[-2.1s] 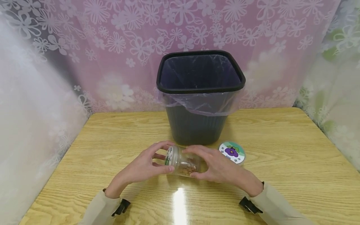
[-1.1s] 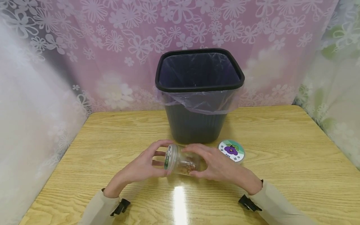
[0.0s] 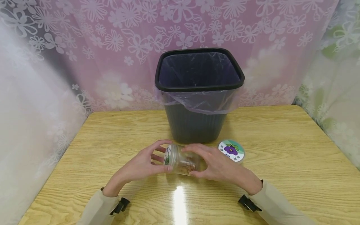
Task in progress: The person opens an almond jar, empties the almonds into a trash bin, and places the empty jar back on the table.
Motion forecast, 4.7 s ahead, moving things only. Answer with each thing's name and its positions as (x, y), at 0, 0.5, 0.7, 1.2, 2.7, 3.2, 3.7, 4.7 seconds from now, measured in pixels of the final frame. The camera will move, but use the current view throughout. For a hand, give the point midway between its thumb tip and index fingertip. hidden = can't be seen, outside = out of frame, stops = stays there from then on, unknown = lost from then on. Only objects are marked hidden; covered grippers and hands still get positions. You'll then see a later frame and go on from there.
round jar lid with white liner: (169, 158) (169, 158) (169, 159) (169, 159) (154, 157) (147, 161) stops
left hand: (176, 154) (176, 157) (175, 158) (176, 158) (160, 155) (153, 158) (153, 160) (150, 117)

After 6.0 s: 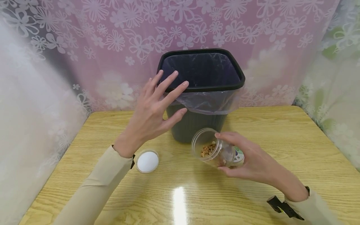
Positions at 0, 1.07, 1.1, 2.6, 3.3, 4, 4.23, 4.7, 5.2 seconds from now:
clear plastic jar: (213, 149) (260, 129) (262, 128) (273, 63) (253, 47) (253, 41) (253, 41) (253, 40) (250, 41)
bunch of almonds: (211, 152) (257, 133) (258, 132) (269, 69) (250, 59) (242, 57) (245, 56) (247, 56) (240, 58)
left hand: (190, 97) (197, 98) (197, 98) (201, 97) unknown
right hand: (221, 151) (273, 132) (274, 131) (279, 69) (256, 59) (253, 53) (253, 52) (253, 49) (249, 51)

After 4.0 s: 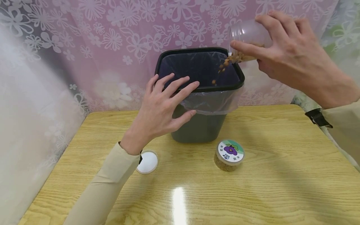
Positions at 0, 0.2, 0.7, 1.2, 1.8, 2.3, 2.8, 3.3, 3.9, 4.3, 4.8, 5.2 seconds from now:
clear plastic jar: (253, 40) (253, 39) (253, 39) (249, 39) (249, 39) (246, 40) (242, 42) (241, 43) (233, 49) (231, 50) (231, 48) (236, 45)
bunch of almonds: (242, 56) (244, 55) (246, 55) (239, 57) (239, 57) (238, 56) (228, 62) (236, 60) (219, 76) hidden hidden hidden
right hand: (252, 52) (252, 51) (252, 47) (248, 50) (246, 50) (248, 48) (245, 50) (245, 50) (245, 55) (242, 56) (240, 55) (243, 51)

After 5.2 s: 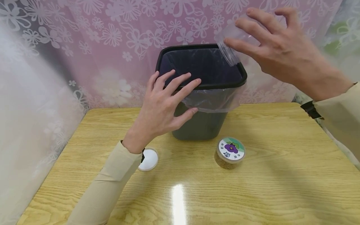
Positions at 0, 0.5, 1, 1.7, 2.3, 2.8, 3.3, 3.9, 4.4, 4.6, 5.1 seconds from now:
clear plastic jar: (239, 41) (240, 46) (254, 45) (276, 55) (286, 80) (281, 99) (272, 111) (262, 124) (255, 130) (249, 134) (236, 137)
left hand: (202, 95) (202, 96) (191, 103) (180, 121) (177, 136) (177, 145) (177, 151) (177, 157) (174, 155) (171, 153) (163, 148)
right hand: (247, 48) (246, 49) (257, 54) (278, 68) (298, 88) (293, 108) unknown

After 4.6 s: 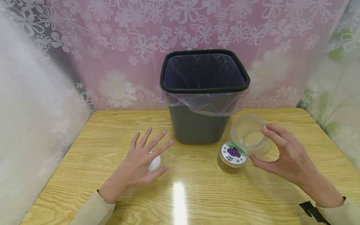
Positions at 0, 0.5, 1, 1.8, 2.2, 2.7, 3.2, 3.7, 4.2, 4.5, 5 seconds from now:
clear plastic jar: (252, 137) (239, 140) (225, 144) (204, 153) (193, 156) (184, 158) (174, 156) (168, 155) (166, 155) stops
left hand: (174, 154) (166, 150) (159, 145) (151, 140) (146, 139) (140, 139) (138, 140) (137, 141) unknown
right hand: (261, 142) (249, 146) (233, 149) (212, 155) (201, 160) (192, 160) (181, 157) (176, 155) (172, 155) (172, 154) (184, 158)

